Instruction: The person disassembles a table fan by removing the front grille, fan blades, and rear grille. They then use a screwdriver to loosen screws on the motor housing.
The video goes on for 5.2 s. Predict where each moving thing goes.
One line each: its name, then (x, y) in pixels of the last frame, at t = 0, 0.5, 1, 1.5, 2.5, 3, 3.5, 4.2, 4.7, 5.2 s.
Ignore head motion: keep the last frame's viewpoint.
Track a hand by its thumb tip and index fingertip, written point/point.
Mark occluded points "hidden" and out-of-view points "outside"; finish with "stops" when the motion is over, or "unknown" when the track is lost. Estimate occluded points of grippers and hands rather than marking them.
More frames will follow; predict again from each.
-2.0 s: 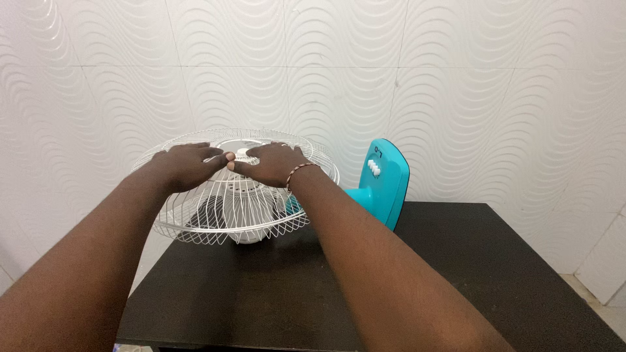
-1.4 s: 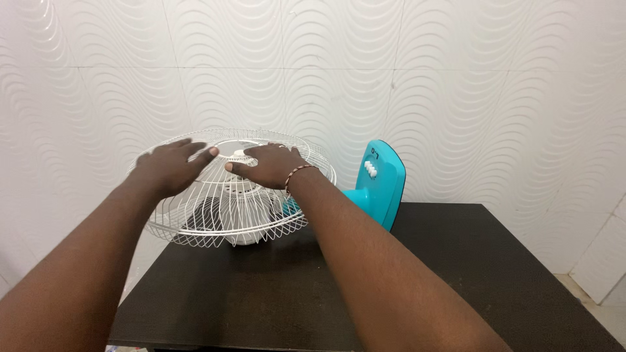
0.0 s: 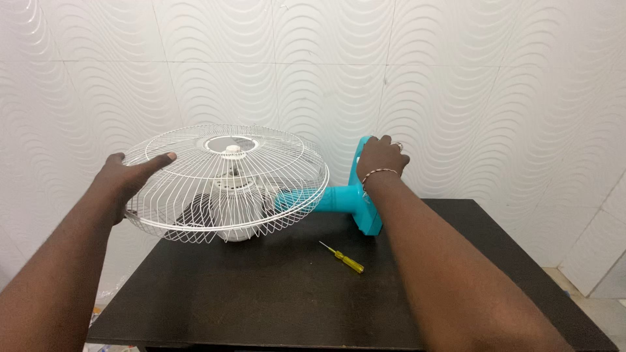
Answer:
white wire front grille: (230, 168) (254, 168) (275, 167) (276, 168) (276, 170) (275, 171) (276, 171) (274, 172) (282, 176) (282, 178)
teal table fan body with rear grille: (276, 201) (293, 207) (312, 207) stops
left hand: (171, 159)/(116, 164) (203, 155)/(152, 150) (225, 153)/(173, 146) (226, 155)/(176, 144) (223, 154)/(176, 143) (221, 154)/(177, 146) (226, 155)/(184, 146) (225, 155)/(185, 148) (224, 156)/(186, 149) (219, 153)/(184, 151)
right hand: (365, 160)/(377, 150) (384, 163)/(390, 158) (405, 166)/(417, 156) (351, 160)/(364, 144) (342, 157)/(365, 165) (301, 160)/(316, 155) (288, 162)/(297, 165) (286, 155)/(289, 147) (340, 151)/(364, 157) (348, 154)/(361, 175)

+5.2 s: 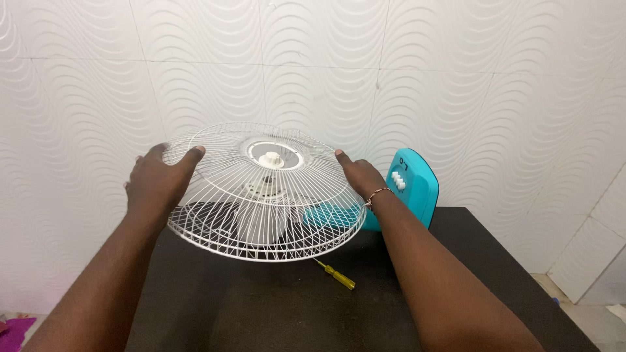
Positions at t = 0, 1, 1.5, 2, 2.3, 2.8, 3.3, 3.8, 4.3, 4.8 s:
white wire front grille: (269, 178) (262, 150) (299, 131) (396, 109) (477, 141) (541, 216) (519, 257) (500, 270) (508, 272) (507, 259)
left hand: (201, 152)/(163, 150) (150, 128)/(148, 130) (186, 116)/(193, 117) (283, 84)/(288, 85) (398, 118)/(367, 90) (493, 212)/(465, 162) (496, 259)/(462, 214) (470, 268)/(434, 230) (465, 274)/(432, 240) (433, 260)/(415, 244)
right hand: (338, 152)/(351, 174) (351, 119)/(362, 116) (411, 89)/(425, 94) (545, 95)/(522, 91) (625, 173)/(601, 161) outside (621, 306)/(605, 290) (612, 315)/(586, 299) outside/(599, 291) outside/(625, 266)

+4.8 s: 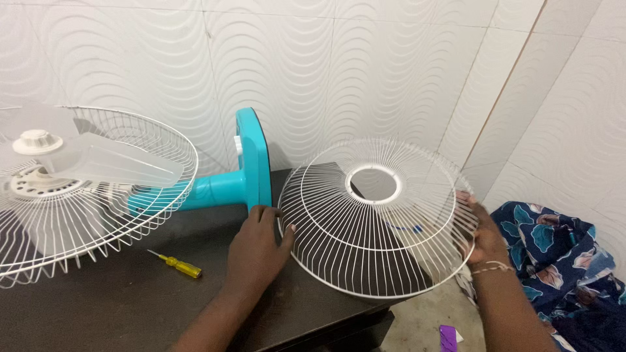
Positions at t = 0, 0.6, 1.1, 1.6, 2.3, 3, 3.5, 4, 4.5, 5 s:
white wire front grille: (376, 209) (395, 126) (376, 188) (372, 199) (375, 201) (389, 203) stops
translucent fan blade assembly: (44, 156) (44, 156) (44, 156) (44, 156) (44, 156) (44, 156) (44, 156) (79, 164) (79, 168) (83, 178)
white blade cap nut: (37, 143) (37, 143) (37, 143) (37, 143) (37, 143) (37, 143) (37, 143) (37, 143) (57, 149) (51, 144)
left hand: (293, 230)/(276, 216) (288, 229)/(272, 217) (293, 230)/(280, 218) (303, 235)/(280, 227) (303, 234)/(279, 225) (252, 236)/(246, 231) (89, 168)/(90, 159) (73, 168)/(64, 152) (80, 182)/(53, 139) (68, 188)/(51, 141)
right hand: (469, 198)/(459, 196) (427, 162)/(435, 118) (380, 257)/(364, 241) (378, 274)/(359, 259) (355, 274)/(353, 244) (231, 225)/(239, 223) (77, 184)/(69, 143) (75, 169)/(85, 137) (48, 161)/(75, 139) (53, 147)/(90, 134)

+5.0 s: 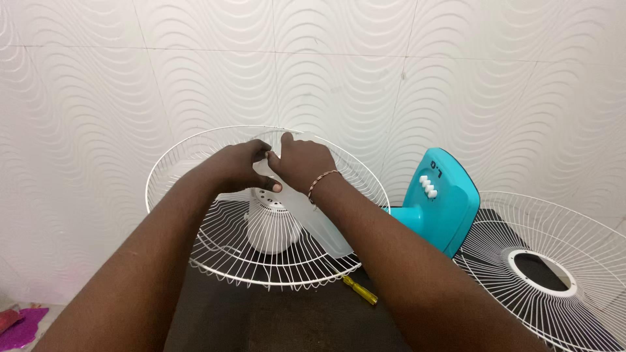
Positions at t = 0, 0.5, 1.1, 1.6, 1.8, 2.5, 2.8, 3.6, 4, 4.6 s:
translucent fan blade assembly: (285, 186) (284, 186) (284, 185) (272, 179) (270, 177) (268, 178) (269, 178) (274, 181) (271, 176) (271, 177)
right hand: (271, 158)/(291, 150) (271, 157)/(279, 152) (267, 155)/(293, 169) (263, 150)/(287, 162) (261, 152)/(289, 161) (265, 156)/(292, 166) (264, 152)/(288, 166) (264, 168)/(278, 159) (262, 153)/(285, 165) (258, 165)/(264, 154)

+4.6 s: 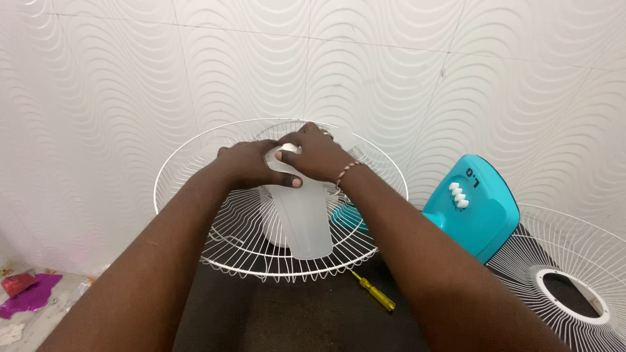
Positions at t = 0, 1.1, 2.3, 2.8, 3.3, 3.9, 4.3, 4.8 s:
left hand: (301, 190)/(278, 152) (302, 187)/(278, 152) (301, 190)/(281, 135) (297, 191)/(282, 143) (300, 191)/(281, 130) (300, 192)/(279, 134) stops
right hand: (277, 156)/(284, 144) (290, 157)/(284, 144) (290, 172)/(298, 141) (286, 173)/(298, 144) (287, 172)/(297, 145) (288, 173)/(293, 143) (290, 172)/(303, 138) (287, 169)/(294, 142)

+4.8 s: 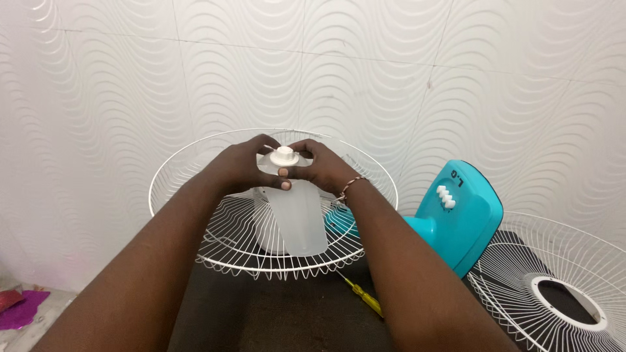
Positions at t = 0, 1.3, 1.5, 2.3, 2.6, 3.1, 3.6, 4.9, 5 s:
right hand: (280, 176)/(288, 151) (282, 178)/(299, 149) (282, 179)/(301, 154) (280, 180)/(292, 154) (280, 179)/(289, 155) (283, 180)/(303, 157) (282, 179)/(298, 154) stops

